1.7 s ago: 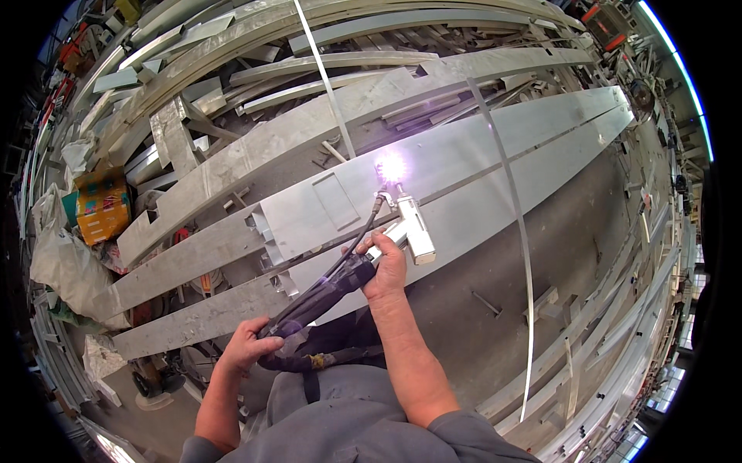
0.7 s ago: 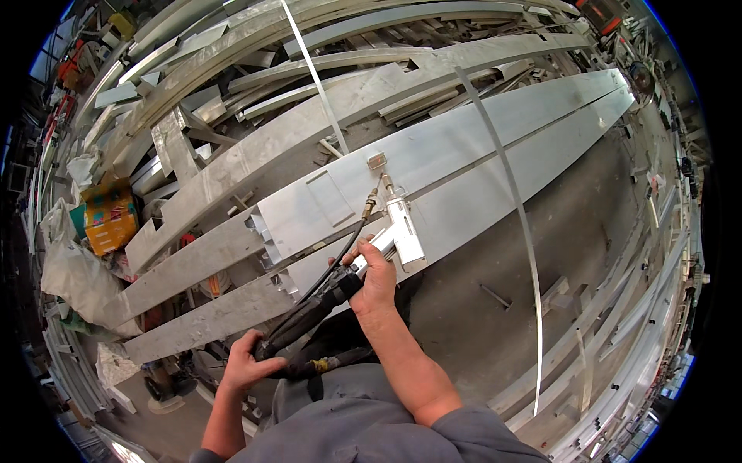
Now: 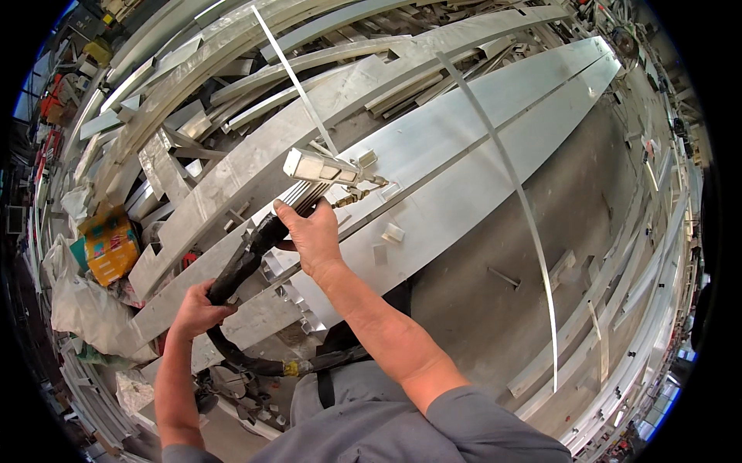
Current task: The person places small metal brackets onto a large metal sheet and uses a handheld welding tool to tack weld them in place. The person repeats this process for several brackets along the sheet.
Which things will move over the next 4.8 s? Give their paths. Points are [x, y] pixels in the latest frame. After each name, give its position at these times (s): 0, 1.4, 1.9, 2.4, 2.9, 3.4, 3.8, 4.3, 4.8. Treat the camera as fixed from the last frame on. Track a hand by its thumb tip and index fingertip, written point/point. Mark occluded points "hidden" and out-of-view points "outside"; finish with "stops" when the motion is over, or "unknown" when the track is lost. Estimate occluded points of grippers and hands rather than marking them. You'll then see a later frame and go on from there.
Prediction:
handheld laser welding gun: [321, 169] [326, 166] [321, 172] [311, 177] [329, 171] [331, 171] [331, 172] [324, 178] [332, 136]
left hand: [233, 309]/[227, 300] [236, 297]/[233, 285] [231, 302]/[227, 292] [232, 309]/[225, 301] [239, 301]/[234, 292] [239, 301]/[235, 291] [237, 300]/[232, 289] [233, 307]/[227, 299] [267, 322]/[258, 303]
right hand: [279, 202]/[292, 203] [286, 197]/[298, 199] [281, 203]/[294, 205] [272, 212]/[291, 205] [288, 202]/[301, 200] [290, 202]/[300, 201] [291, 204]/[301, 203] [284, 211]/[295, 209] [287, 204]/[315, 169]

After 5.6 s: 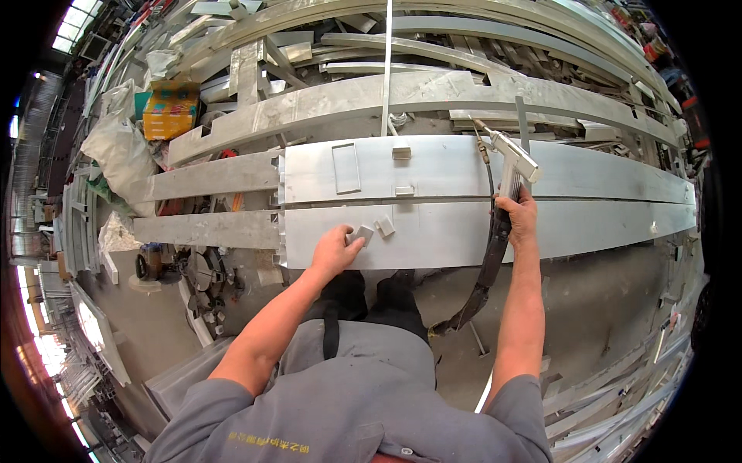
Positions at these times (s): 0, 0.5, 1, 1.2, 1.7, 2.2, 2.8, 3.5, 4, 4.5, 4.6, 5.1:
rectangular metal positioning template: [345, 168] [345, 168] [345, 172] [372, 223] [403, 230] [403, 239] [407, 238] stops
small metal bracket: [385, 226] [385, 226] [423, 233] [462, 237] [459, 238] [461, 238] [440, 245] [442, 245] [432, 241] [407, 213] stops
small metal bracket: [363, 235] [339, 240] stops
left hand: [360, 241]/[350, 233] [339, 237]/[329, 233] [345, 198]/[339, 156] [374, 237]/[373, 192] [397, 253]/[400, 210] [396, 265]/[400, 221] [404, 264]/[405, 223] [396, 267]/[399, 226] [396, 267]/[396, 231] stops
right hand: [498, 199]/[502, 184] [462, 224]/[471, 200] [417, 243]/[426, 224] [449, 244]/[465, 231] [451, 248]/[460, 234] [458, 250]/[461, 243] [447, 246]/[448, 237] [446, 255]/[447, 248] [438, 248]/[438, 242] [415, 219]/[415, 215] stops

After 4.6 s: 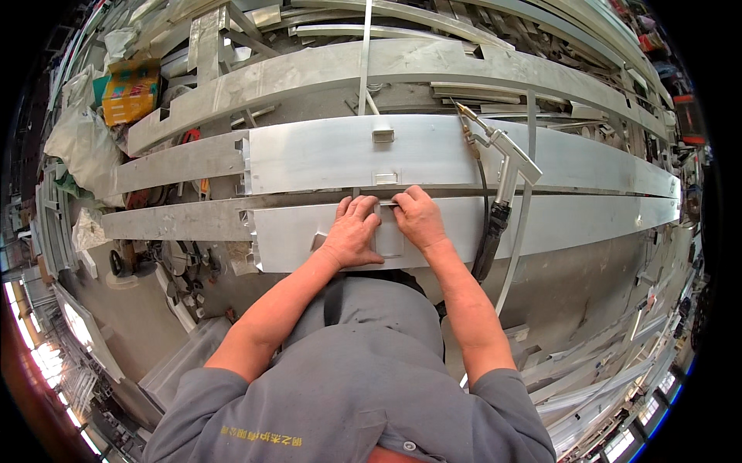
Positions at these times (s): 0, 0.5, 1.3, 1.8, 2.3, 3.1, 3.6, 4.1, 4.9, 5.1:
handheld laser welding gun: [515, 156] [515, 156] [515, 156] [515, 156] [515, 156] [512, 172] [501, 282] [466, 277] [467, 270] [459, 271]
left hand: [379, 259]/[377, 222] [379, 259]/[377, 223] [380, 259]/[377, 220] [375, 255]/[377, 214] [378, 207]/[381, 199] stops
right hand: [397, 207]/[397, 202] [397, 206]/[396, 202] [396, 207]/[396, 202] [396, 207]/[394, 200] [396, 205]/[394, 200] [491, 199]/[490, 198] [484, 305]/[474, 274] [449, 295]/[447, 293] [450, 289]/[450, 288] [442, 289]/[441, 287]

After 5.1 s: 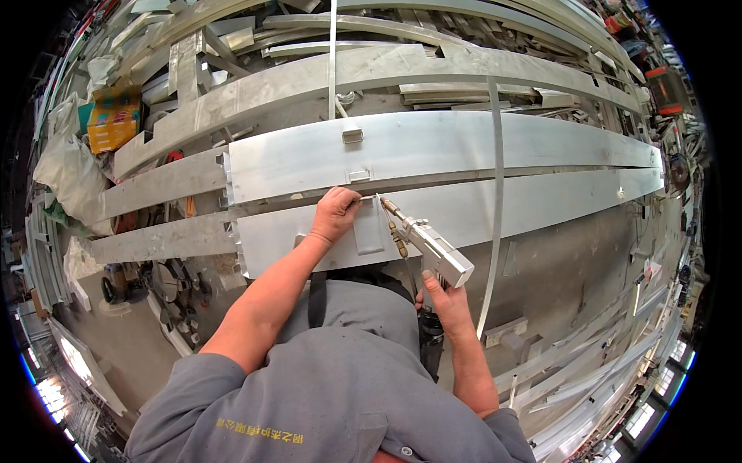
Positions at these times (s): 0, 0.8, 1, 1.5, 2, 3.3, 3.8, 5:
handheld laser welding gun: [437, 250] [433, 251] [432, 251] [431, 252] [445, 269] [406, 323] [441, 328] [446, 319]
left hand: [358, 203]/[356, 199] [357, 202]/[356, 199] [357, 203]/[356, 199] [355, 208]/[353, 201] [354, 203]/[353, 191] [305, 249]/[295, 238] [368, 257]/[369, 246] [355, 224]/[349, 195]
right hand: [424, 273]/[424, 274] [417, 276]/[419, 271] [418, 275]/[418, 278] [416, 274]/[416, 276] [428, 290]/[425, 285] [401, 346]/[403, 336] [426, 347]/[425, 338] [435, 342]/[434, 330]

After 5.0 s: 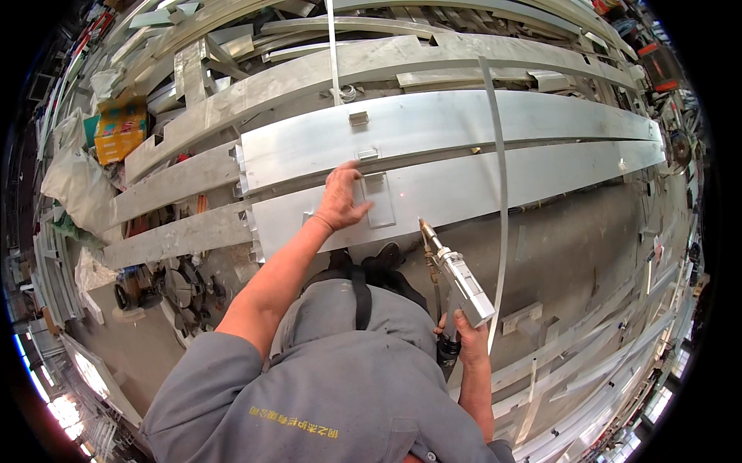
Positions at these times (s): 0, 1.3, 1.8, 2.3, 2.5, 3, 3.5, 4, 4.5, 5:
handheld laser welding gun: [465, 285] [451, 274] [448, 276] [448, 281] [445, 280] [444, 276] stops
small metal bracket: [307, 216] [308, 224] [334, 221] [383, 213] [382, 215] stops
left hand: [369, 204]/[361, 175] [319, 225]/[309, 216] [334, 228]/[329, 225] [374, 222]/[376, 216] [375, 224]/[376, 218] [374, 227]/[376, 221] [373, 229]/[377, 224] [374, 230]/[377, 226] [374, 231]/[375, 228] [377, 231]/[374, 220]
right hand: [455, 312]/[452, 303] [442, 297]/[439, 296] [439, 302]/[437, 295] [439, 306]/[438, 295] [438, 305]/[435, 296] [436, 301]/[432, 293] [433, 296]/[429, 290] [432, 292]/[428, 291] [430, 292]/[428, 287] [432, 296]/[429, 294]

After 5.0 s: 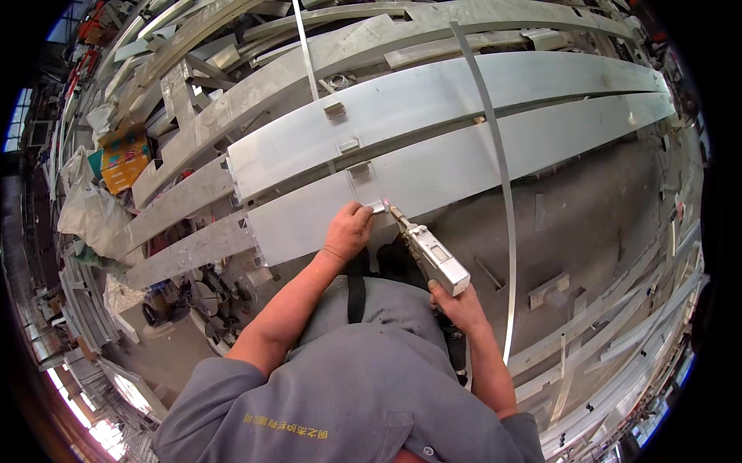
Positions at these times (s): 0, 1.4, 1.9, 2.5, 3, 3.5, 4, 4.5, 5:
handheld laser welding gun: [437, 257] [385, 241] [313, 224] [320, 233] [318, 232] stops
left hand: [371, 221]/[365, 210] [367, 304]/[378, 280] [363, 328]/[376, 308] [355, 330]/[370, 314] [354, 328]/[367, 313] [349, 330]/[366, 312] [347, 332]/[361, 316] stops
right hand: [430, 283]/[430, 281] [370, 279]/[381, 263] [308, 265]/[325, 229] [317, 265]/[342, 247] [318, 263]/[341, 255] [314, 264]/[342, 259] [310, 265]/[337, 252] stops

